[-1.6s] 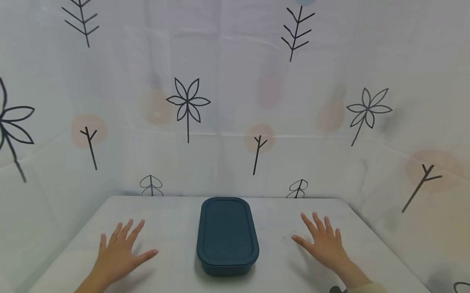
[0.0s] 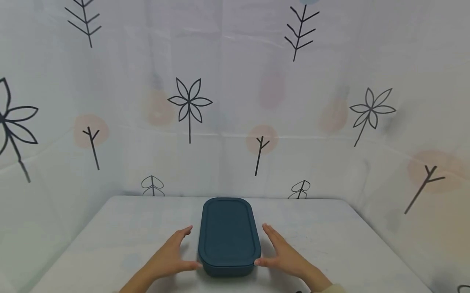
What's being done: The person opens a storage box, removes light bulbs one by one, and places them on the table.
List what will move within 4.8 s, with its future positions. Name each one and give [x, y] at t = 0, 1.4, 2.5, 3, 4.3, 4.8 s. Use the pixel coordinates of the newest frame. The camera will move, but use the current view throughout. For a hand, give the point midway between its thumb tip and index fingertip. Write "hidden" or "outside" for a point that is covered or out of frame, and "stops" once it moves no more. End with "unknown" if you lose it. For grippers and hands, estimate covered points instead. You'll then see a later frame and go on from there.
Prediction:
dark teal box lid: [229, 230] [229, 229] [231, 217] [249, 212] [297, 222] [301, 232]
left hand: [203, 245] [211, 246] [213, 235] [229, 227] [287, 238] [296, 251]
right hand: [266, 242] [259, 243] [264, 224] [283, 220] [329, 229] [337, 242]

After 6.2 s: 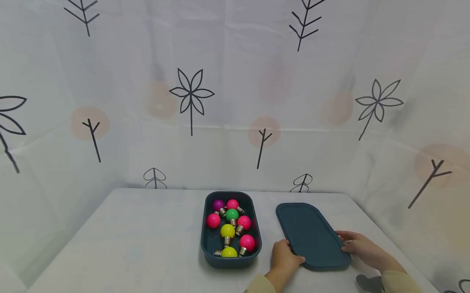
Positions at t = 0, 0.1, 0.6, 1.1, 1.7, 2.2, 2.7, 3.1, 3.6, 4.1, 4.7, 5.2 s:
yellow light bulb: [228, 252] [228, 252] [228, 252] [228, 252] [228, 252] [228, 252] [230, 253] [232, 252] [232, 242] [220, 231] [179, 214] [171, 208]
left hand: [305, 255] [304, 254] [303, 258] [292, 273] [245, 247] [232, 244] [236, 251] [237, 255] [237, 244] [224, 233] [184, 217] [175, 211]
right hand: [347, 244] [347, 244] [347, 240] [328, 228] [299, 222] [273, 222] [264, 227] stops

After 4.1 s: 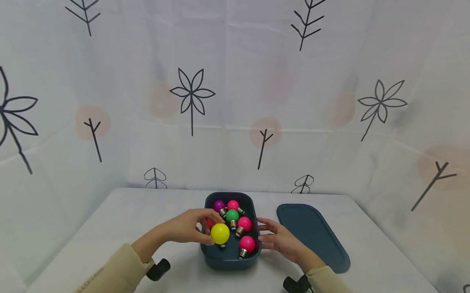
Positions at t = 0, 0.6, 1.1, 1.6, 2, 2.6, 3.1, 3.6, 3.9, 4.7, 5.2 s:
yellow light bulb: [220, 234] [178, 216] [171, 209] [174, 215] stops
left hand: [224, 234] [184, 218] [176, 211] [178, 217] [179, 218] [182, 219] [207, 220] [224, 217] [234, 219] [253, 238] [253, 245]

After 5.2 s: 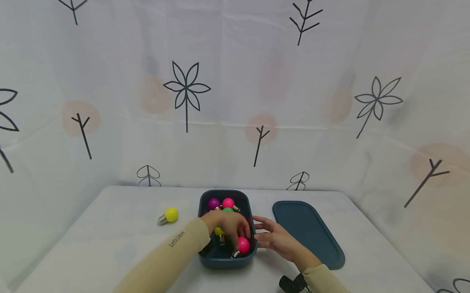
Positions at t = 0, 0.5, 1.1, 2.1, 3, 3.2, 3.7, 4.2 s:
pink light bulb: [243, 246] [240, 223] [213, 211] [134, 215] [136, 220] stops
left hand: [250, 244] [247, 225] [220, 211] [138, 214] [138, 222] [138, 221] [148, 214] [171, 212]

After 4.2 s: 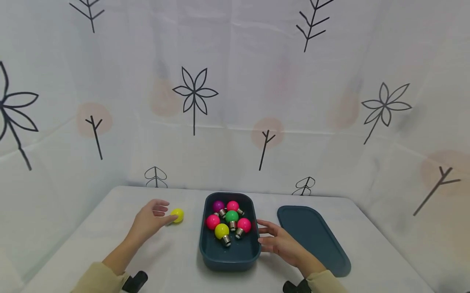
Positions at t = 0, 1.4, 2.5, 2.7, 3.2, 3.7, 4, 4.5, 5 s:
yellow light bulb: [222, 232] [222, 232] [222, 232] [222, 235] [226, 238] [229, 220] [226, 215] [198, 207] [169, 219]
left hand: [177, 212] [220, 204] [233, 229] [231, 231] [233, 238] [237, 223] [232, 217] [205, 211] [175, 221]

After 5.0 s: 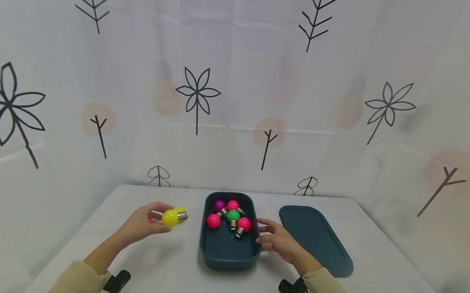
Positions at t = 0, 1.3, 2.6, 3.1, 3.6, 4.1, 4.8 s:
yellow light bulb: [172, 217] [162, 230] [165, 233] stops
left hand: [178, 220] [166, 233] [191, 212] [212, 209] [233, 210] [250, 213] [258, 227]

